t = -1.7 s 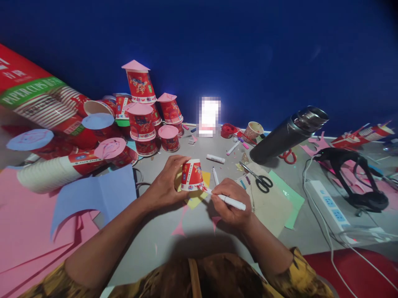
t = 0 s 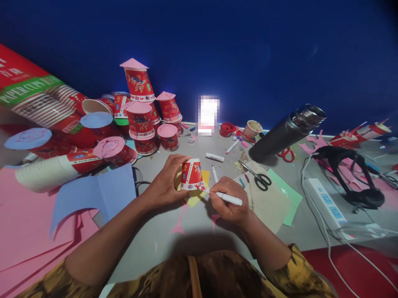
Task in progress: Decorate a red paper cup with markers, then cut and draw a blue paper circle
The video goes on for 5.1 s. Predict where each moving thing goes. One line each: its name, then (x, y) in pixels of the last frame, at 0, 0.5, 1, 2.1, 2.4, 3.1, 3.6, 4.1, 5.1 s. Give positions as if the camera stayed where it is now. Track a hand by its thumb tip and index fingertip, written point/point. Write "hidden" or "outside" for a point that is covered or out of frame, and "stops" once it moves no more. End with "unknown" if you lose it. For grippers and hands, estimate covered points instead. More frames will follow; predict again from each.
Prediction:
right hand: (212, 191)/(210, 197) (212, 192)/(210, 197) (212, 192)/(209, 197) (212, 191)/(210, 197) (214, 190)/(212, 196) (218, 188)/(216, 194) (210, 192)/(209, 196) (213, 186)/(207, 185) (215, 187)/(209, 184)

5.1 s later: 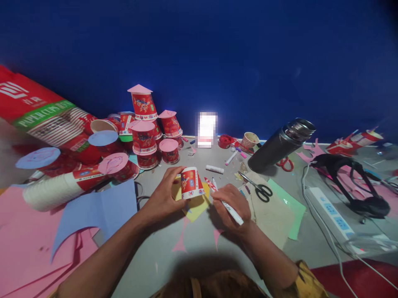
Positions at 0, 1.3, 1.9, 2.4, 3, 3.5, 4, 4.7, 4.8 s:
right hand: (216, 200)/(211, 197) (212, 203)/(210, 206) (213, 204)/(210, 208) (213, 203)/(211, 208) stops

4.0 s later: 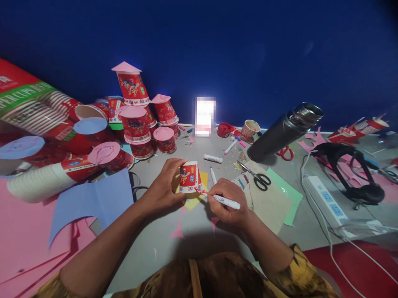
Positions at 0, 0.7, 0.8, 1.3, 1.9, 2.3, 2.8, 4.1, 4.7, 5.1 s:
white marker with red tip: (220, 199) (221, 199) (222, 199) (227, 193) (226, 184) (226, 188) (223, 198) stops
left hand: (185, 190)/(189, 164) (185, 191)/(189, 164) (186, 190)/(189, 164) (185, 189)/(188, 163) (182, 183)/(184, 156) (187, 186)/(187, 161) (188, 188)/(189, 162) stops
right hand: (210, 195)/(208, 200) (210, 196)/(209, 201) (211, 195)/(209, 200) (215, 189)/(212, 189) (215, 183)/(214, 181) (214, 187)/(211, 187) (211, 194)/(210, 199) stops

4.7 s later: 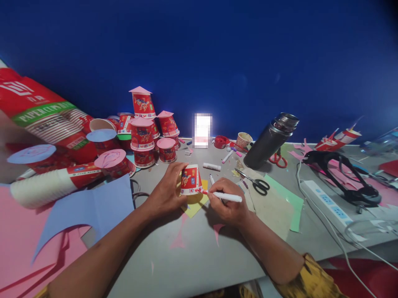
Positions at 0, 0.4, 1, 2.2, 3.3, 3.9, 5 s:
right hand: (211, 193)/(210, 197) (211, 191)/(211, 194) (211, 194)/(208, 197) (205, 198)/(203, 203) (206, 198)/(205, 203) (205, 200)/(205, 205) (211, 193)/(207, 194)

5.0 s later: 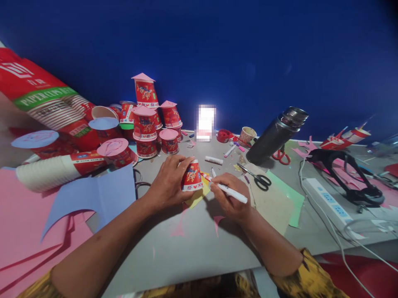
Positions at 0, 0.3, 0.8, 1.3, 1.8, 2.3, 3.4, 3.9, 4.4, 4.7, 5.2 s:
red patterned paper cup: (192, 176) (193, 176) (193, 177) (197, 170) (191, 172) (192, 173) stops
white marker with red tip: (228, 190) (216, 195) (212, 199) (223, 186) (222, 190) (219, 191) (221, 191) (222, 189) stops
right hand: (213, 186)/(209, 186) (205, 189)/(202, 185) (204, 191)/(199, 189) (216, 181)/(214, 174) (210, 187)/(207, 190) (206, 188)/(205, 191) (208, 187)/(207, 192) (209, 185)/(208, 191) stops

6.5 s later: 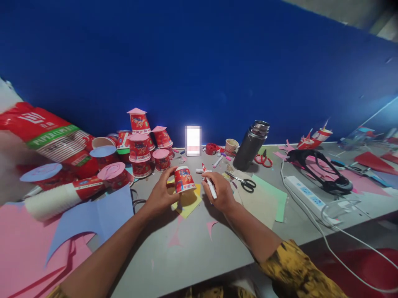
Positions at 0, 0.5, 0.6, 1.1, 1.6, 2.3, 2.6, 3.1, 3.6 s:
red patterned paper cup: (184, 180) (185, 178) (184, 180) (185, 177) (186, 180) (186, 182) (190, 185) (188, 190) (184, 187)
white marker with red tip: (210, 184) (211, 178) (210, 179) (209, 178) (208, 179) (204, 177) (204, 177) (199, 182) (212, 184)
left hand: (183, 191)/(180, 168) (183, 190)/(179, 167) (183, 191)/(179, 168) (184, 190)/(177, 168) (184, 192)/(183, 172) (181, 189)/(188, 173) (188, 197)/(188, 174) (184, 208)/(189, 176) (184, 201)/(180, 176)
right hand: (204, 182)/(201, 177) (209, 182)/(203, 172) (209, 184)/(202, 173) (205, 185)/(201, 174) (196, 196)/(201, 171) (194, 199)/(201, 168) (194, 202)/(201, 167) (192, 214)/(196, 170) (202, 184)/(200, 186)

